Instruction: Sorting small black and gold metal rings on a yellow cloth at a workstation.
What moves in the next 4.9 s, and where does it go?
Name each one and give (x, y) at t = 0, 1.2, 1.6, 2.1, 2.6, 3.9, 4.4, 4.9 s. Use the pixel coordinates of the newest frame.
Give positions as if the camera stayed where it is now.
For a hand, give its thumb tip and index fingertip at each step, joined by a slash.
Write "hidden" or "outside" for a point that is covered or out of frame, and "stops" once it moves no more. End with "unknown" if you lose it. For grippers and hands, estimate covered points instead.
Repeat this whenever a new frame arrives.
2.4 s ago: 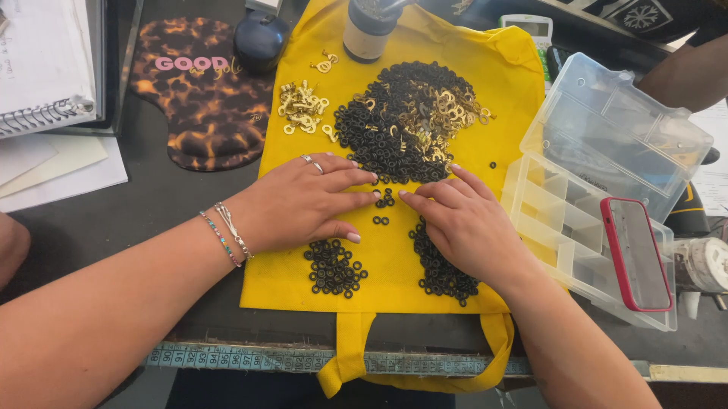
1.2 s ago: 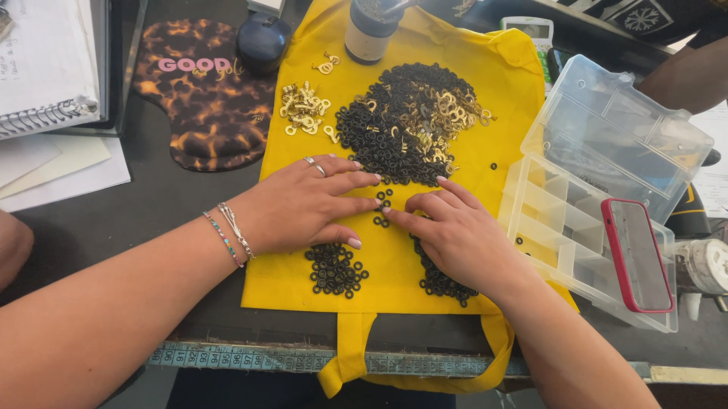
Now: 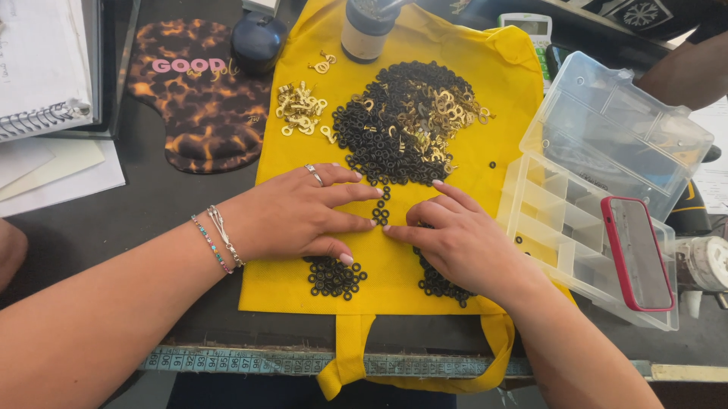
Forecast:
left hand: (352, 266)/(367, 225) (358, 269)/(377, 225) (337, 283)/(361, 250) (360, 263)/(378, 211) (352, 253)/(369, 197) (336, 279)/(350, 247) (345, 302)/(359, 273) (340, 255)/(354, 217)
right hand: (416, 236)/(394, 233) (418, 237)/(398, 231) (402, 266)/(364, 250) (424, 233)/(394, 217) (410, 262)/(390, 237) (402, 233)/(383, 204) (415, 227)/(403, 209) (395, 220)/(385, 198)

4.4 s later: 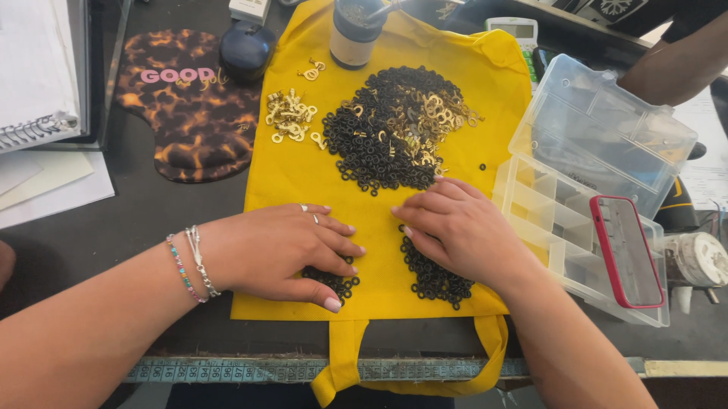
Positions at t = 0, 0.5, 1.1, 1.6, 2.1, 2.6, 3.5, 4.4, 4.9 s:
left hand: (337, 307)/(351, 278) (331, 260)/(345, 223) (336, 226)/(337, 201) (319, 216)/(331, 199) stops
right hand: (405, 231)/(394, 213) (386, 224)/(375, 203) (422, 268)/(392, 268) (392, 284)/(385, 272) (388, 299)/(395, 274) (387, 226)/(381, 253) (393, 260)/(365, 240) (377, 273)/(358, 250) (372, 272)/(359, 251)

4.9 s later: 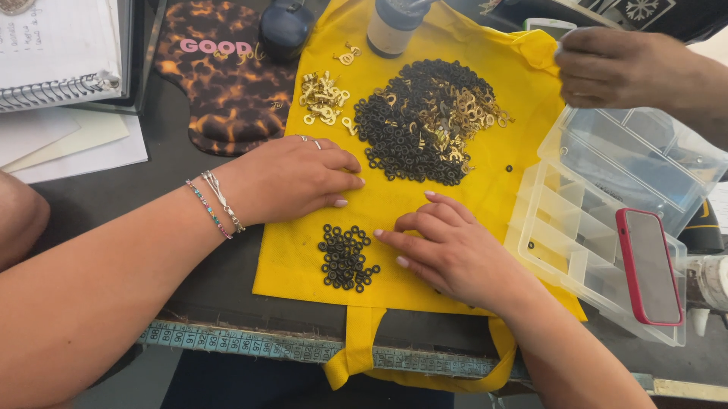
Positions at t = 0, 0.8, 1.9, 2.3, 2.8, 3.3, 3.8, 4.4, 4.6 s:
small black ring: (377, 234) (435, 221) stops
right hand: (395, 260)/(383, 238) (422, 245)/(422, 238) (403, 239)/(396, 237) (416, 242)/(397, 244) (418, 242)/(397, 242) (419, 243)/(397, 243) (420, 245)/(394, 244) (429, 238)/(409, 231) (510, 195)/(514, 187)

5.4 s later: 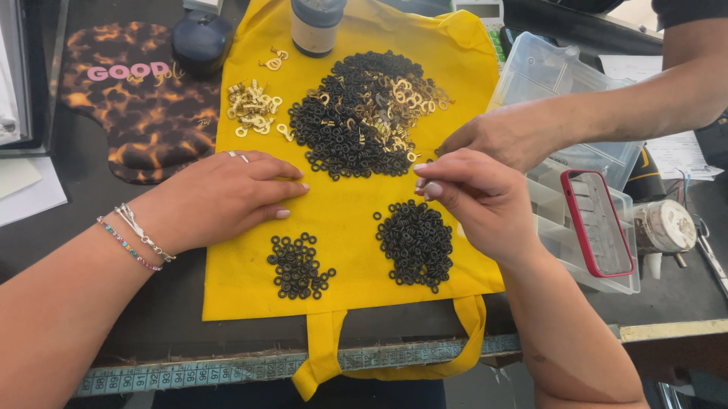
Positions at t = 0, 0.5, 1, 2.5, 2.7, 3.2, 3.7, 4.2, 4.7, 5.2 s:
left hand: (287, 214)/(305, 188) (286, 214)/(306, 187) (287, 214)/(305, 187) (293, 184)/(295, 169) (287, 179)/(292, 168) (263, 179)/(286, 156) (275, 192)/(302, 170) (275, 183)/(297, 168) (279, 196)/(301, 172) (270, 194)/(290, 172)
right hand: (426, 188)/(419, 171) (404, 231)/(407, 213) (382, 279)/(358, 282) (350, 278)/(341, 276) (353, 279)/(344, 276) (363, 268)/(345, 270) (366, 255)/(346, 260) (371, 311)/(364, 302) (399, 345)/(372, 348) (401, 290)/(384, 271)

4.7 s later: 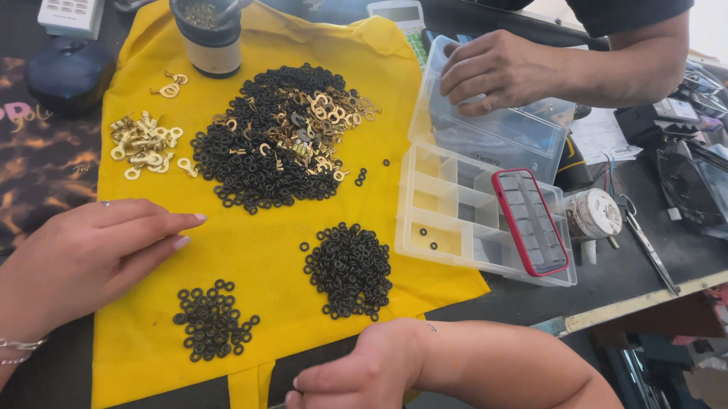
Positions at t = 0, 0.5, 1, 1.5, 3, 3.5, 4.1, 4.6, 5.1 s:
small black ring: (363, 170) (363, 170) (363, 170) (363, 170) (367, 181) stops
left hand: (176, 250)/(201, 219) (161, 251)/(183, 222) (161, 254)/(185, 230) (156, 258)/(181, 239) (149, 262)/(174, 238) stops
right hand: (326, 400)/(299, 407) (302, 355)/(288, 331) (378, 182)/(368, 174) (377, 181)/(367, 173) (381, 181)/(370, 179) (380, 183)/(368, 184) (382, 181)/(370, 185) (380, 179)/(364, 179) (378, 184)/(369, 183)

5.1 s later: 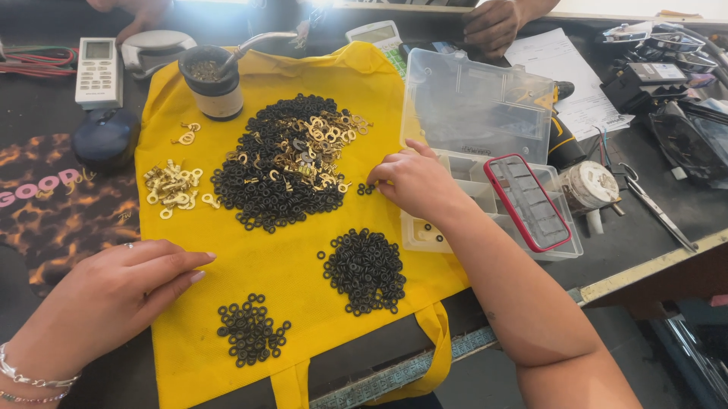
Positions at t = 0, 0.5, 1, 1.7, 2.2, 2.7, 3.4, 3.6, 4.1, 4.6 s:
small black ring: (370, 187) (372, 195) (368, 199) (275, 331) hidden hidden hidden hidden hidden hidden
small black ring: (361, 191) (361, 191) (361, 191) (361, 191) (362, 190) (369, 195) (370, 265) hidden hidden hidden
left hand: (192, 283)/(208, 260) (190, 275)/(206, 261) (188, 272)/(201, 257) (187, 269)/(192, 257) (189, 273)/(198, 261) stops
right hand: (379, 185)/(371, 186) (381, 194)/(373, 195) (372, 204)/(372, 198) (274, 331)/(274, 321) (367, 198)/(361, 184) (370, 196)/(367, 194) (373, 274)/(368, 270) (378, 224)/(376, 219) (401, 163)/(409, 166) (394, 180)/(400, 180)

